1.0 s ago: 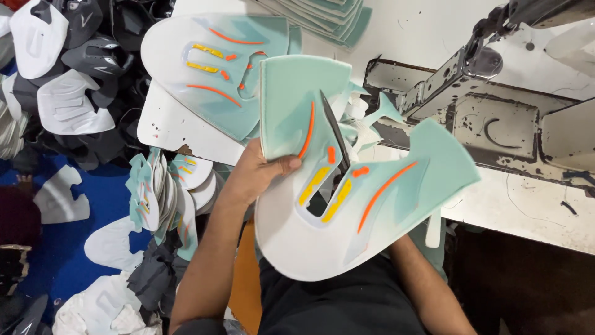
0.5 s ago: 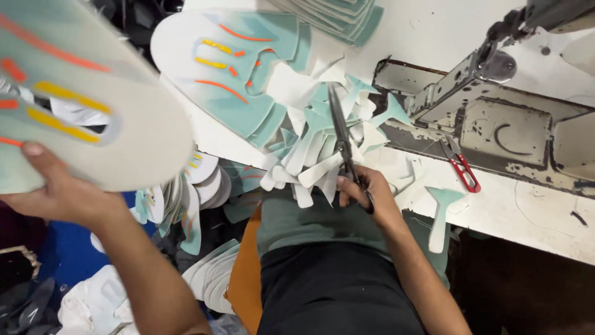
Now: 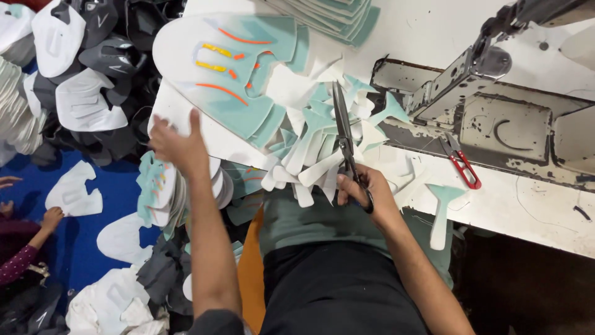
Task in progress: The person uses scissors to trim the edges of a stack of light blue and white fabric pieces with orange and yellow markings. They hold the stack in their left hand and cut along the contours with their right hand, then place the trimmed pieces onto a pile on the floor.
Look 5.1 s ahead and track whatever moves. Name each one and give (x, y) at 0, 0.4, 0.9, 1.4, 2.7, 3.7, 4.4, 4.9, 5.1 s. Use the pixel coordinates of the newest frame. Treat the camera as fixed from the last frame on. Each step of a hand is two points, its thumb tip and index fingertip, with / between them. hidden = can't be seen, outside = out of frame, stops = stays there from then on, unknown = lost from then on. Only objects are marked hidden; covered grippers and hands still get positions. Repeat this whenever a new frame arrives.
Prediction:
large black-handled scissors: (348, 151) (351, 153) (340, 172) (346, 157) (355, 171) (340, 169) (347, 175) (340, 171) (343, 171)
light blue and white fabric shoe upper: (221, 63) (221, 53) (272, 72) (302, 85) (337, 106) (327, 113) (342, 133) (324, 121) (334, 132)
left hand: (199, 112)/(156, 116) (223, 89)/(183, 81) (275, 142)/(261, 117) (299, 149)/(291, 127) (295, 154)/(299, 134) (288, 120)/(271, 97) (304, 144)/(297, 117) (288, 115)/(273, 92) (297, 126)/(284, 100)
right hand: (339, 176)/(340, 184) (341, 180)/(342, 187) (332, 209)/(326, 190) (338, 201)/(342, 177) (356, 204)/(357, 201) (336, 203)/(333, 212) (342, 204)/(339, 205) (337, 203)/(337, 207) (339, 205)/(333, 203)

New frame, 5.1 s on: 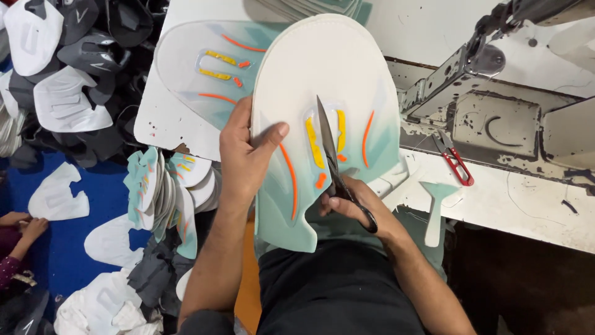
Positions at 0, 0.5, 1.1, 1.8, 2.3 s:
large black-handled scissors: (335, 169) (340, 169) (328, 146) (322, 132) (329, 120)
light blue and white fabric shoe upper: (325, 130) (333, 144) (325, 136) (334, 143) (348, 125)
left hand: (288, 125)/(273, 98) (298, 137)/(290, 114) (272, 138)/(280, 127) (273, 142)/(257, 113) (285, 156)/(284, 140)
right hand: (332, 204)/(326, 202) (330, 201)/(324, 194) (328, 196)/(330, 190) (321, 195)/(318, 192) (337, 204)/(328, 204)

